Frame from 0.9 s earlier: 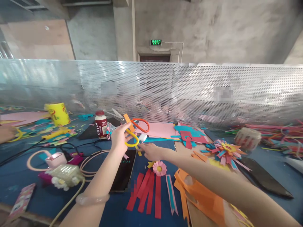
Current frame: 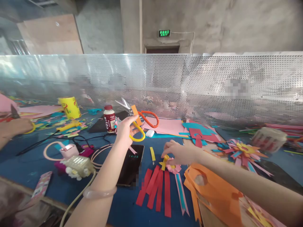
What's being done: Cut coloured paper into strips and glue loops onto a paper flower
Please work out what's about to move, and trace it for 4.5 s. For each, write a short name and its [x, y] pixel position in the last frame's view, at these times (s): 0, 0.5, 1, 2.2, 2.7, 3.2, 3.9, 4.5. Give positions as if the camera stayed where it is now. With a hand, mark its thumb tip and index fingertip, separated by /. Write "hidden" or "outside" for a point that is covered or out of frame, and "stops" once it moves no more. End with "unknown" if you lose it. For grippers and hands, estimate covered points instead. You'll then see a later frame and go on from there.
scissors with red and yellow handles: [136, 117] [136, 116] [135, 116] [133, 115] [136, 116] [140, 117] [164, 131] [183, 135]
small orange paper strip: [135, 112] [135, 113] [133, 112] [132, 112] [134, 113] [139, 114] [165, 130] [182, 139]
pink paper flower with yellow leaves: [173, 166] [173, 161] [171, 155] hidden [176, 159] stops
left hand: [139, 116]/[137, 117] [138, 116]/[136, 117] [136, 115]/[134, 117] [135, 115]/[133, 115] [138, 116]/[135, 117] [142, 118]/[139, 119] [166, 133]/[165, 133] [183, 143]/[182, 143]
right hand: [168, 164]/[163, 161] [172, 162]/[167, 161] [170, 157]/[169, 159] [128, 138]/[130, 139] [176, 131]/[174, 129] [192, 128]/[192, 128] [195, 136]/[189, 132] [187, 149]/[188, 134]

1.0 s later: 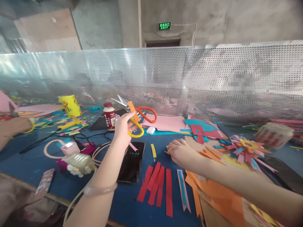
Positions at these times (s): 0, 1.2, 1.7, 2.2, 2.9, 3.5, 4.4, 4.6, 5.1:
scissors with red and yellow handles: [134, 113] [132, 112] [135, 113] [140, 114] [164, 128] [185, 132] [230, 168] [229, 167] [232, 164]
small orange paper strip: [133, 109] [131, 109] [133, 109] [139, 110] [166, 127] [183, 136] [204, 174] [206, 179] [201, 168]
pink paper flower with yellow leaves: [172, 151] hidden [177, 156] stops
left hand: [136, 112]/[134, 114] [134, 112]/[133, 112] [137, 113]/[134, 114] [142, 115]/[139, 116] [167, 130]/[165, 130] [184, 140]/[183, 140] [199, 171]/[194, 170] [204, 178]/[200, 176] [204, 162]/[198, 154]
right hand: [171, 154]/[170, 156] [128, 136]/[130, 137] [177, 128]/[175, 126] [193, 124]/[193, 125] [196, 132]/[191, 128] [188, 146]/[190, 131] [217, 186]/[218, 175] [214, 186]/[218, 180] [221, 177]/[225, 170]

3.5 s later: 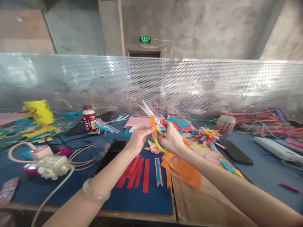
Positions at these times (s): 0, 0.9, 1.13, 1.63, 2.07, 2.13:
scissors with red and yellow handles: [157, 124] [183, 142] [183, 142] [187, 141] [191, 143] [196, 143]
small orange paper strip: [153, 125] [168, 151] [169, 154] [169, 149] [172, 141] [174, 139]
left hand: [154, 128]/[154, 129] [166, 150]/[163, 151] [169, 154]/[166, 154] [170, 144]/[168, 141] [173, 135]/[171, 137] [173, 135]/[170, 135]
right hand: [161, 136]/[163, 124] [174, 155]/[178, 150] [173, 156]/[178, 154] [180, 151]/[184, 147] [188, 151]/[192, 143] [188, 149]/[193, 143]

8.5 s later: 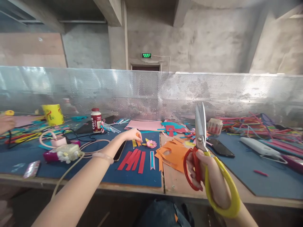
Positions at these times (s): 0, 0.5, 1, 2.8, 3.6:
scissors with red and yellow handles: [202, 146] [185, 134] [167, 121] hidden hidden
small orange paper strip: [138, 136] [138, 144] stops
left hand: [141, 142]/[140, 141] [146, 122]/[144, 119] [166, 129]/[169, 130] [145, 136]/[148, 137] [134, 138]/[131, 139]
right hand: [194, 150]/[192, 163] [177, 142]/[181, 146] [167, 123]/[169, 132] unknown

